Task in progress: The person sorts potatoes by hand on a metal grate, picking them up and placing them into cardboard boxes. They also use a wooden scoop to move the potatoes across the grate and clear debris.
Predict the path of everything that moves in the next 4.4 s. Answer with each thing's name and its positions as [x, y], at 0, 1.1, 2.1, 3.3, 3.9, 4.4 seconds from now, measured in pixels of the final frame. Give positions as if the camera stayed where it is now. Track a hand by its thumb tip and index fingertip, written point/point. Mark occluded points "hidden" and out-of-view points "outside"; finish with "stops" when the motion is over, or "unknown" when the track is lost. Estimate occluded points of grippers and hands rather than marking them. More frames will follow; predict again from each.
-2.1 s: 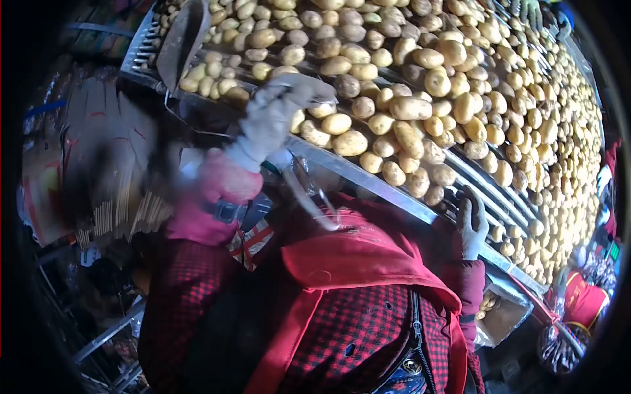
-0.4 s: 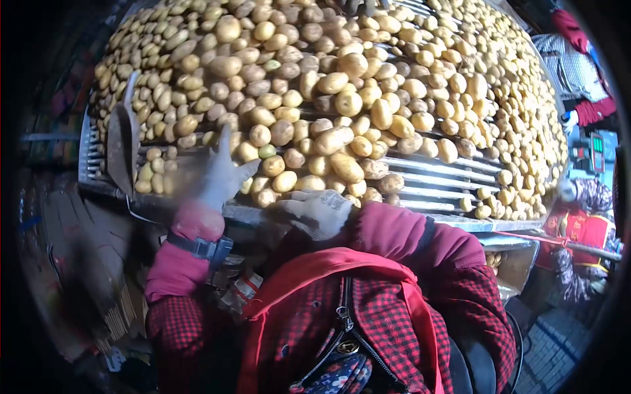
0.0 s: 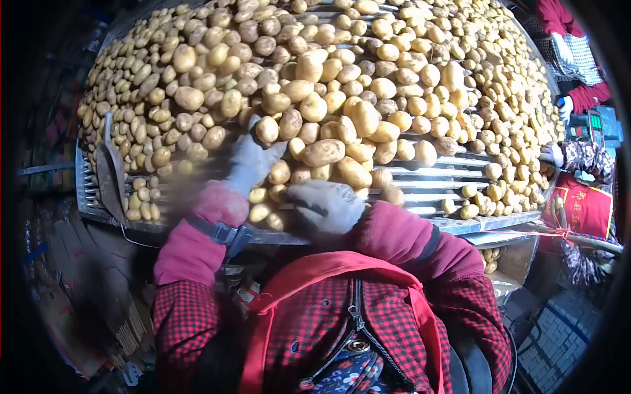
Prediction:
scoop: [110, 177] [110, 177] [159, 164] [168, 201] [173, 154] [115, 195]
left hand: [285, 144]/[267, 123] [325, 86]/[312, 58] [155, 219]/[155, 215] [117, 196]/[116, 195] [110, 182]/[111, 167] [84, 223]/[77, 214]
right hand: [301, 210]/[289, 192] [419, 157]/[413, 143] [193, 190]/[157, 159] [162, 213]/[164, 208] [203, 204]/[207, 199] [125, 206]/[124, 220]

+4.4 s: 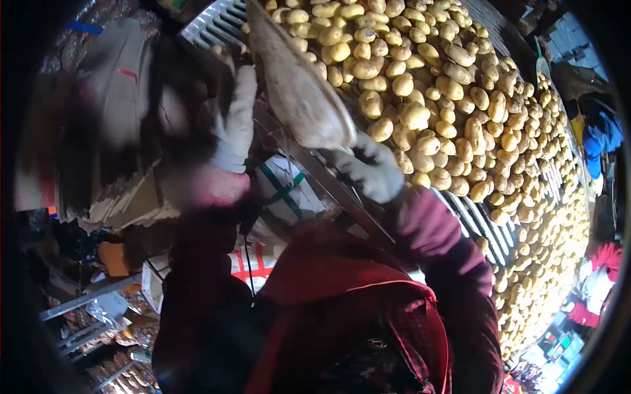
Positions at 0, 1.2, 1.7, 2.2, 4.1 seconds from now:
scoop: [301, 89] [337, 82] [440, 120] [535, 192] [476, 95]
left hand: [252, 75]/[246, 48] [276, 45]/[302, 52] [380, 94]/[398, 95] [486, 169]/[490, 169] [446, 83]/[442, 61]
right hand: [349, 143]/[331, 154] [335, 164]/[323, 147] [409, 178]/[404, 167] [488, 229]/[488, 216] [462, 148]/[459, 135]

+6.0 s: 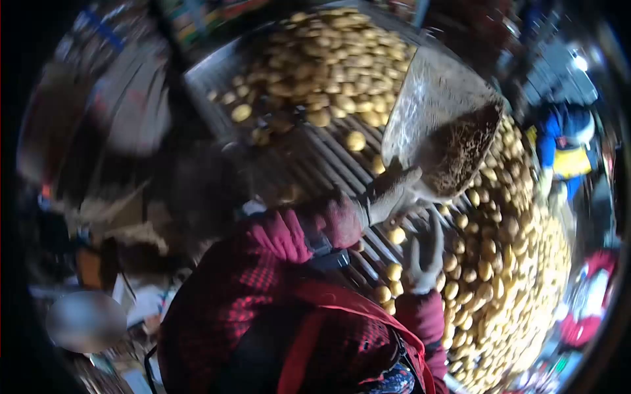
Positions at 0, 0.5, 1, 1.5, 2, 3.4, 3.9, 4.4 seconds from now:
scoop: [442, 123] [212, 56] [229, 50] [242, 57] [260, 78] [330, 50] [236, 53] [260, 53]
left hand: [422, 189]/[425, 178] [208, 89]/[202, 89] [216, 71]/[214, 74] [239, 79]/[243, 87] [264, 109]/[266, 122] [311, 82]/[293, 85] [224, 75]/[219, 78] [256, 74]/[260, 82]
right hand: [416, 238]/[435, 214] [431, 288]/[444, 275] [441, 328]/[455, 327] [446, 329]/[459, 329] [450, 324]/[461, 325] [453, 332]/[463, 328] [441, 349]/[453, 350] [435, 352]/[447, 354]

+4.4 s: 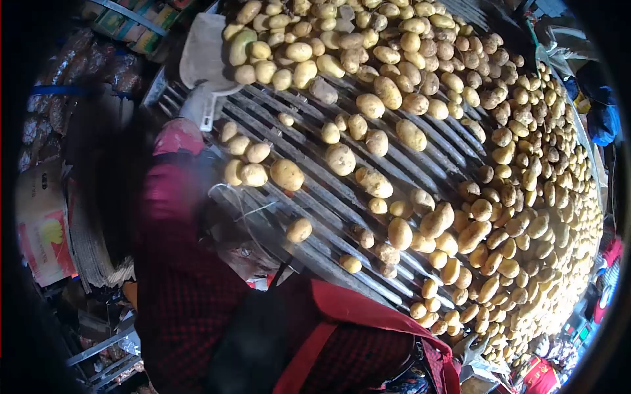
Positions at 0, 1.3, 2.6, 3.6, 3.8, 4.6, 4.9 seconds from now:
scoop: [206, 54] [454, 65] [215, 98] [405, 152] [278, 112] [246, 135] [246, 135]
left hand: [212, 83]/[223, 88] [487, 159]/[466, 165] [206, 157]/[180, 148] [347, 225]/[330, 182] [238, 183]/[205, 140] [217, 78]/[216, 58] [278, 39]/[267, 26]
right hand: [469, 347]/[480, 347] [478, 338]/[491, 335] stops

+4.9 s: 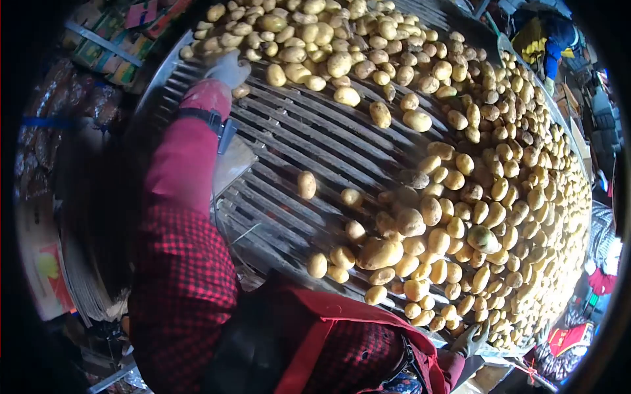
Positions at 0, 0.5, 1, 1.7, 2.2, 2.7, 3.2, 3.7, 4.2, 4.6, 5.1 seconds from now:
dark clump of debris: hidden hidden [340, 88] [469, 375] hidden hidden hidden hidden hidden hidden hidden
left hand: [247, 66]/[236, 54] [238, 59]/[233, 54] [342, 73]/[353, 72] [469, 379]/[485, 374] [458, 364]/[467, 372] [461, 362]/[467, 368] [463, 362]/[471, 369] [463, 364]/[476, 367] [522, 329]/[537, 317] [522, 323]/[533, 316] [522, 321]/[533, 314]
right hand: [479, 326]/[488, 322] [479, 326]/[488, 322] [482, 328]/[491, 324] [468, 384]/[476, 367] outside/[414, 384] outside/[405, 391] outside [499, 364]/[505, 359] [517, 344]/[523, 339] [516, 343]/[521, 336] [516, 340]/[520, 335]

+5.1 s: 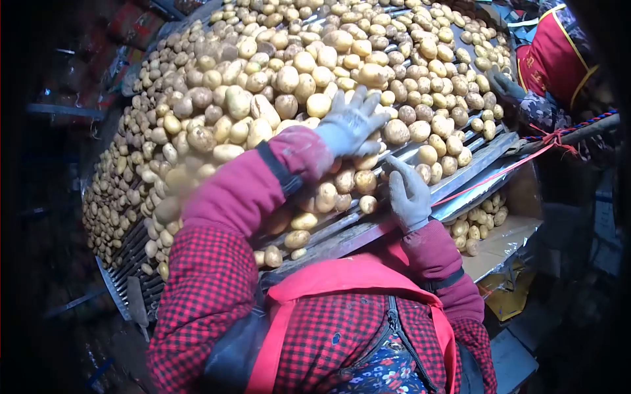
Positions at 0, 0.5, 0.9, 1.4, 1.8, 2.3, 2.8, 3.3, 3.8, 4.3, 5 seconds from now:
oval blemished potato: hidden [348, 38] [348, 34] [392, 174] [395, 172] [391, 169] [396, 173] [400, 178] [402, 194] [457, 262] [484, 312]
long blemished potato: hidden hidden hidden [311, 88] [311, 88] [311, 88] [311, 88] [317, 58] [393, 130] [469, 233] [494, 301]
left hand: [377, 142]/[386, 113] [348, 50]/[358, 26] [358, 47]/[352, 19] [381, 182]/[385, 129] [279, 147]/[270, 111] [316, 89]/[317, 58] [330, 121]/[335, 97] [326, 71]/[309, 52] [379, 156]/[388, 104] [428, 220]/[445, 186] [412, 227]/[436, 210]
right hand: [393, 174]/[391, 159] [400, 175]/[397, 158] [402, 177]/[399, 160] [394, 180]/[402, 141] [422, 151]/[393, 139] [421, 155]/[395, 137] [422, 154]/[395, 142] [424, 151]/[393, 144] [423, 163]/[396, 144] [484, 244]/[478, 209] [501, 307]/[500, 302]

